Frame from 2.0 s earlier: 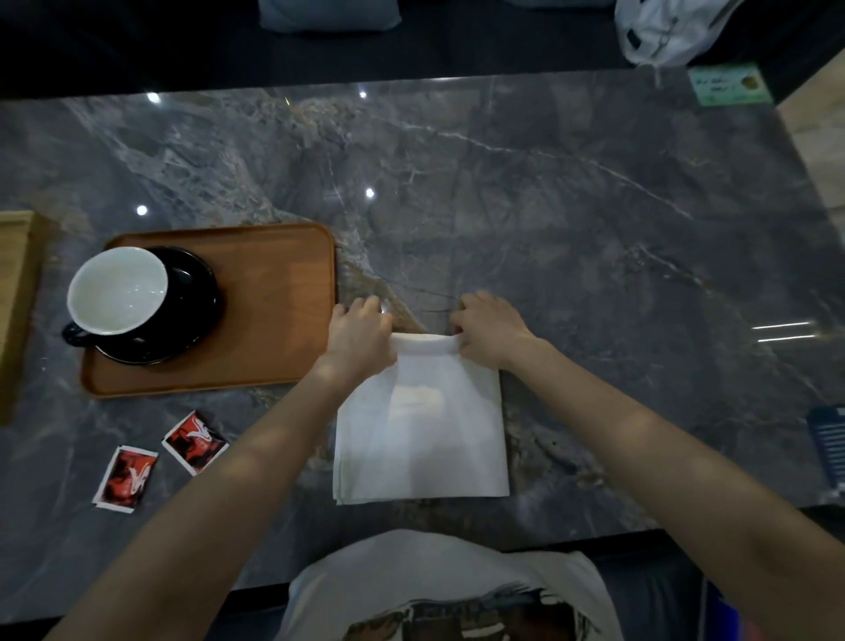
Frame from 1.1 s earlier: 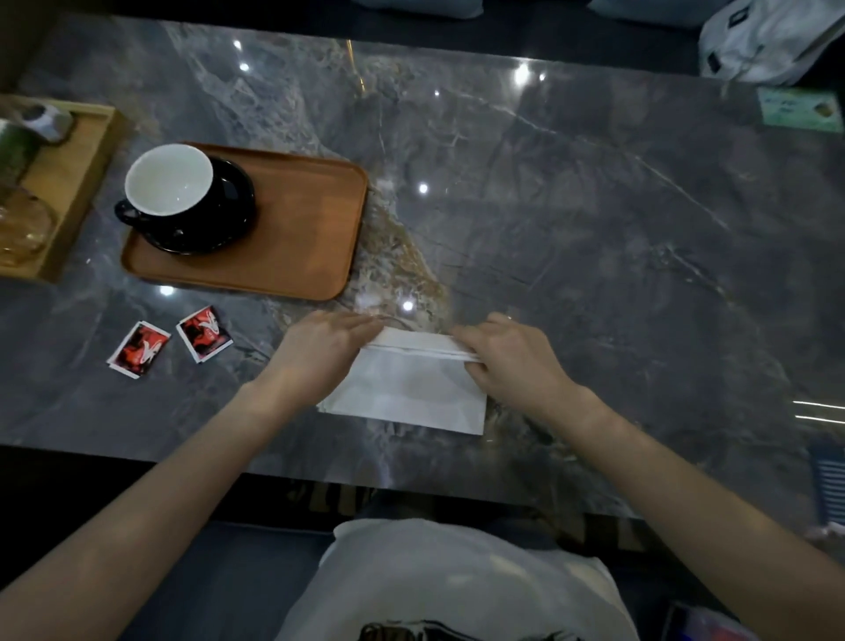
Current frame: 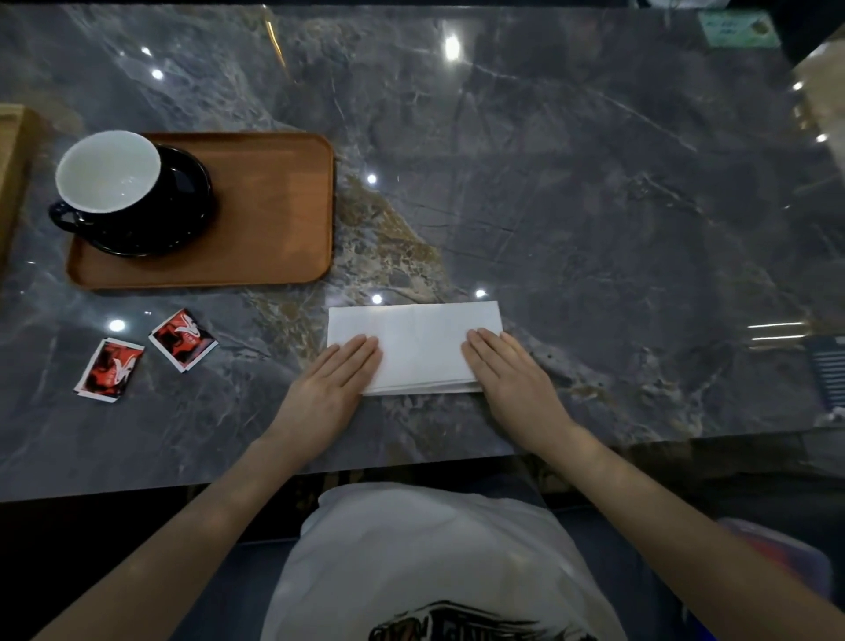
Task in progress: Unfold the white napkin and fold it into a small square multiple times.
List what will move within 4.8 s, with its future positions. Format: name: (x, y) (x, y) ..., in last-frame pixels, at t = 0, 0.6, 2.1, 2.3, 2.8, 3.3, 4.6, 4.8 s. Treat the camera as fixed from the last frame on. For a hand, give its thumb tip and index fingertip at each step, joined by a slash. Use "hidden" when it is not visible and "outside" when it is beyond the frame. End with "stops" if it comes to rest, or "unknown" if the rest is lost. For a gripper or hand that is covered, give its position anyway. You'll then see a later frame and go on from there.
left hand: (351, 385)/(369, 355) (400, 338)/(397, 316) (403, 390)/(376, 326) (403, 391)/(386, 336) (367, 374)/(384, 349) (339, 380)/(358, 344) (387, 342)/(370, 297) (385, 342)/(372, 297)
right hand: (498, 373)/(474, 345) (445, 325)/(437, 312) (494, 357)/(502, 362) (496, 358)/(503, 367) (495, 342)/(497, 348) (493, 376)/(500, 382) (456, 347)/(483, 306) (464, 348)/(491, 304)

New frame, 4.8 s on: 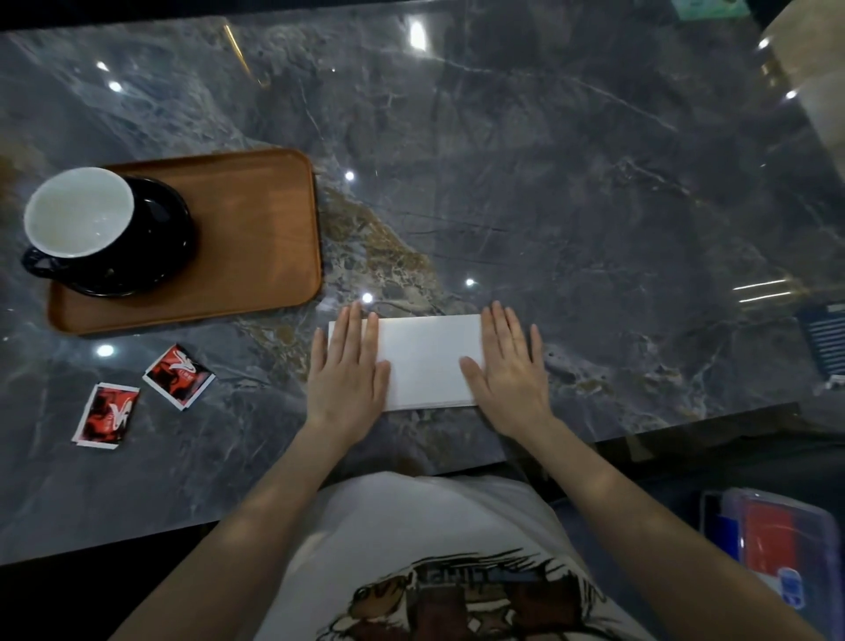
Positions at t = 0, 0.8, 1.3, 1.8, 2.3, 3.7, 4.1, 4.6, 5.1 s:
white napkin: (419, 362) (427, 363) (402, 359) (375, 359) (365, 365) (365, 369) (377, 366) (369, 358) (380, 364)
left hand: (385, 358)/(366, 312) (458, 393)/(414, 330) (471, 404)/(418, 350) (400, 392)/(404, 394) (389, 392)/(390, 387) (331, 384)/(311, 392) (365, 362)/(348, 328) (363, 365)/(347, 320) (352, 385)/(329, 353)
right hand: (464, 355)/(487, 307) (482, 324)/(483, 317) (464, 310)/(443, 308) (428, 317)/(402, 320) (364, 320)/(396, 328) (366, 331)/(394, 330) (375, 331)/(384, 312) (361, 360)/(381, 325) (390, 377)/(425, 341)

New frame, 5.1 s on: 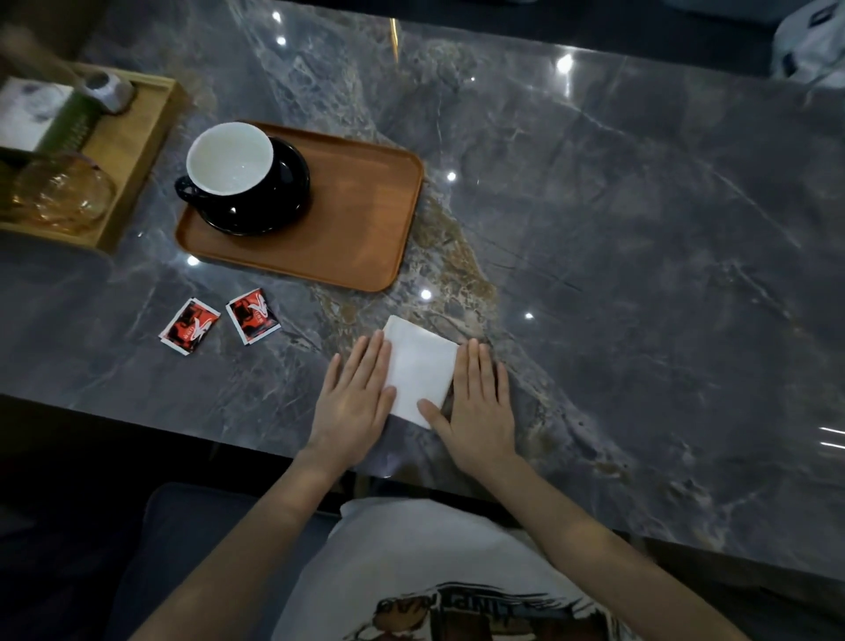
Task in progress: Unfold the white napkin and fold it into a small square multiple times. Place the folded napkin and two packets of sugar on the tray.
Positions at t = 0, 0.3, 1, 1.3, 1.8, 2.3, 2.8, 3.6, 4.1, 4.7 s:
white napkin: (419, 370) (419, 368) (390, 332) (349, 281) (367, 199) (380, 191) (379, 188) (373, 182) stops
red and black sugar packet: (190, 325) (190, 325) (190, 325) (190, 325) (190, 325) (190, 325) (190, 325) (190, 325) (195, 321) (205, 313)
left hand: (388, 380)/(379, 343) (393, 383)/(380, 339) (372, 334)/(336, 284) (340, 251)/(351, 226) (344, 165)/(349, 164) (342, 154)/(343, 158) (351, 148)/(337, 139) (194, 264)/(194, 262) (191, 324)/(177, 309) (200, 305)/(195, 301)
right hand: (424, 385)/(466, 364) (438, 383)/(475, 343) (408, 341)/(412, 324) (362, 254)/(358, 246) (391, 171)/(403, 178) (406, 159)/(409, 179) (407, 167)/(418, 161) (240, 279)/(246, 280) (239, 320)/(270, 295) (247, 304)/(254, 299)

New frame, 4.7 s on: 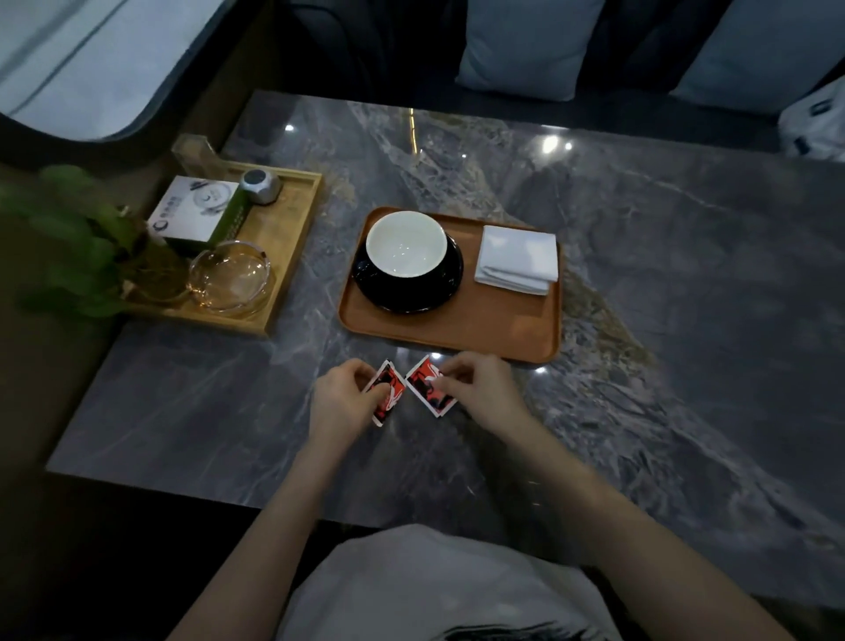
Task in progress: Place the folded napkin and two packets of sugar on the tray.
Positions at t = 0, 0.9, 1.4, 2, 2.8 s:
red and black sugar packet: (384, 393) (479, 329) (519, 311) (524, 329) (522, 336)
red and black sugar packet: (433, 385) (519, 337) (538, 342) hidden hidden
left hand: (384, 385)/(376, 381) (474, 333)/(467, 322) (516, 319)/(510, 302) (502, 324)/(498, 330) (501, 329)/(506, 311)
right hand: (434, 382)/(436, 377) (517, 324)/(516, 321) (530, 314)/(532, 313) (533, 332)/(541, 325) (532, 330)/(537, 318)

